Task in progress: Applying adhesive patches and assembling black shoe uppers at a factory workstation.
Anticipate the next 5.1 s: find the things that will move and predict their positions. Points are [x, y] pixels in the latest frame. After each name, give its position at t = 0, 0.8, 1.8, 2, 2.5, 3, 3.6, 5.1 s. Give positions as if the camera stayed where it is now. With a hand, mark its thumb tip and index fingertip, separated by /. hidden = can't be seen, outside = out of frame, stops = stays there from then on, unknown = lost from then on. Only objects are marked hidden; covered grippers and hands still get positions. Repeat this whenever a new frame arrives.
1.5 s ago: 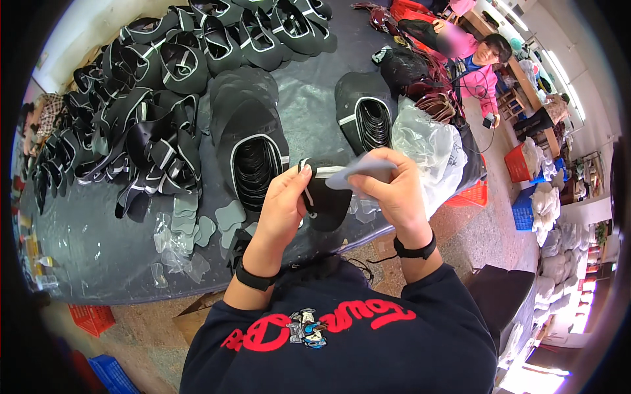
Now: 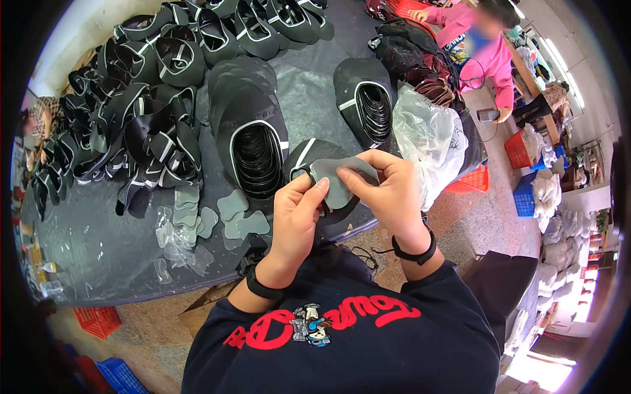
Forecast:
black shoe upper with white trim: [317, 172] [321, 181] [294, 188] [297, 236] [244, 173] [244, 190] [242, 191] [258, 171]
grey adhesive patch: [342, 179] [325, 185] [298, 222] [287, 223] [289, 188] [288, 182] [286, 183] [285, 191]
left hand: [320, 179]/[335, 178] [303, 198]/[317, 180] [276, 212]/[291, 209] [266, 201]/[289, 199] [264, 197]/[276, 219] [266, 201]/[290, 213] [268, 196]/[287, 219] [278, 186]/[280, 184]
right hand: [344, 173]/[346, 168] [344, 171]/[356, 178] [320, 215]/[323, 186] [315, 216]/[319, 192] [304, 214]/[300, 205] [299, 210]/[298, 195] [295, 205]/[293, 195] [304, 185]/[303, 185]

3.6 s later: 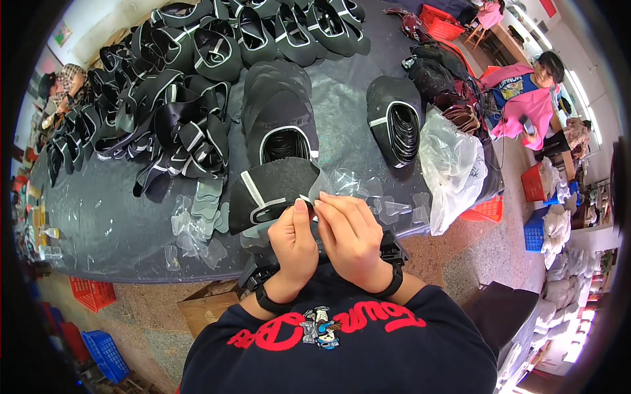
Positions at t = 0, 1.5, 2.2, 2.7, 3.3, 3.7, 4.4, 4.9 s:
black shoe upper with white trim: [274, 193] [291, 175] [300, 193] [301, 198] [305, 206] [319, 226] [328, 226] [322, 214]
grey adhesive patch: [318, 191] [315, 199] [308, 210] [317, 225] [317, 235] [331, 266] [341, 276] [328, 220]
left hand: [299, 201]/[314, 225] [308, 193]/[311, 191] [280, 202]/[293, 185] [299, 221]/[303, 195] [291, 232]/[294, 200] [315, 265]/[322, 240] [320, 266]/[329, 259] [295, 225]/[303, 216]
right hand: [324, 213]/[325, 204] [334, 195]/[333, 195] [372, 179]/[365, 166] [333, 192]/[330, 193] [330, 199]/[333, 206] [341, 272]/[317, 250] [336, 270]/[319, 254] [362, 218]/[350, 214]

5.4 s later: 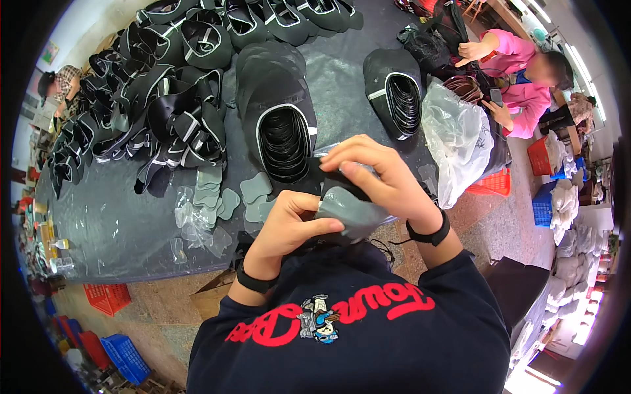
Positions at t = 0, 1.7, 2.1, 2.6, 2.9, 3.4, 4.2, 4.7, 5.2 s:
black shoe upper with white trim: [340, 192] [300, 216] [309, 208] [325, 226] [320, 212] [323, 192] [311, 207] [310, 195] [284, 150]
grey adhesive patch: [350, 214] [334, 235] [334, 224] [332, 264] [332, 247] [326, 211] [313, 222] [314, 215] hidden
left hand: [339, 231]/[345, 216] [322, 246]/[325, 226] [325, 239]/[324, 217] [303, 233]/[325, 220] [315, 219]/[329, 207] [325, 232]/[320, 216] [323, 254]/[322, 225] [314, 238]/[320, 210] [288, 216]/[290, 196]
right hand: [347, 176]/[333, 175] [337, 211]/[339, 213] [347, 207]/[340, 208] [353, 227]/[348, 244] [333, 215]/[318, 227] [331, 244]/[317, 207] [340, 233]/[325, 219] [345, 201]/[320, 199] [309, 236]/[292, 211]

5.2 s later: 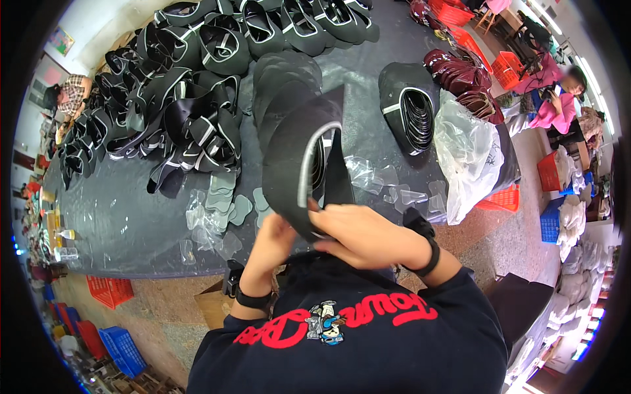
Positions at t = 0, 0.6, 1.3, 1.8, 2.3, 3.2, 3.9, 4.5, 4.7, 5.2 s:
black shoe upper with white trim: [306, 163] [298, 139] [301, 126] stops
grey adhesive patch: [346, 198] [346, 198] [346, 198] [361, 187] [409, 176] [420, 195] [599, 177] hidden hidden hidden
pile of clear film scraps: [379, 180] [379, 180] [432, 199] [434, 192] stops
left hand: [302, 225]/[305, 205] [285, 196]/[267, 185] [329, 211]/[323, 204] [334, 205]/[330, 194] [335, 199]/[335, 195] [345, 201]/[345, 192] [347, 202]/[350, 193] [354, 197]/[352, 192] [353, 195]/[352, 190] [354, 202]/[354, 195]
right hand: [323, 246]/[308, 221] [322, 201]/[323, 169] [399, 188]/[397, 178] [392, 186]/[397, 176] [357, 193]/[359, 183] [359, 200]/[357, 194] [363, 205]/[364, 199] stops

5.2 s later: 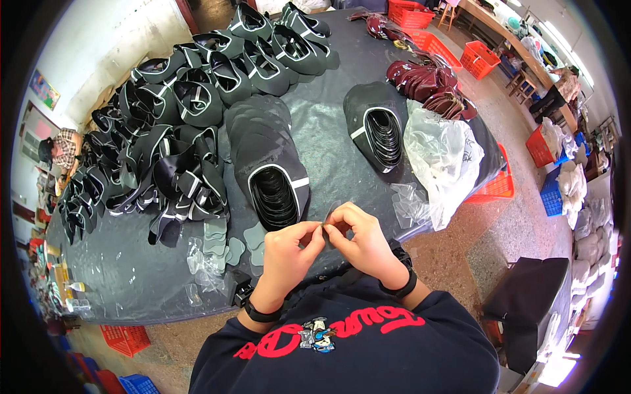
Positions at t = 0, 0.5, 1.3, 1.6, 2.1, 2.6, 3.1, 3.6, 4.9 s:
grey adhesive patch: [328, 225] [327, 233] [319, 220] [306, 216] [316, 219] [306, 206] [308, 214] [305, 210] [320, 219]
clear backing film: hidden hidden hidden hidden hidden [329, 203] [335, 193] [329, 249] [329, 249]
left hand: [321, 231]/[320, 225] [319, 229]/[324, 229] [316, 224]/[315, 219] [301, 219]/[297, 218] [307, 222]/[304, 218] [291, 209]/[288, 208] [289, 219]/[292, 221] [287, 218]/[291, 222] [312, 217]/[313, 214]
right hand: [328, 229]/[333, 225] [329, 230]/[332, 228] [324, 224]/[329, 212] [345, 207]/[350, 201] [327, 218]/[331, 211] [341, 207]/[346, 203] [349, 200]/[357, 195] [334, 224]/[335, 220] [338, 204]/[338, 207]

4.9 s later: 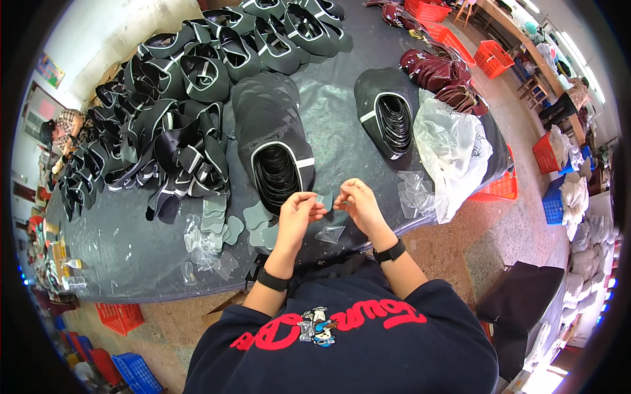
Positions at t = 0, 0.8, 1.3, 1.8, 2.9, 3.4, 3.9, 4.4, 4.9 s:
grey adhesive patch: [323, 202] [315, 190] [317, 185] [324, 187] [326, 196] [339, 206] [323, 211] [324, 201] [323, 208]
clear backing film: hidden hidden hidden hidden hidden [363, 188] [387, 183] [378, 192] [378, 192]
left hand: [315, 199]/[316, 196] [316, 198]/[315, 194] [319, 200]/[316, 193] [325, 200]/[321, 193] [332, 202]/[331, 203] [327, 213]/[327, 211] [317, 218]/[314, 219] [324, 209]/[321, 210] [316, 196]/[320, 203]
right hand: [343, 187]/[343, 190] [328, 205]/[328, 197] [330, 203]/[328, 197] [335, 200]/[335, 195] [343, 198]/[341, 195] [376, 179]/[377, 180] [392, 175]/[396, 175] [348, 194]/[346, 198] [330, 207]/[331, 207]

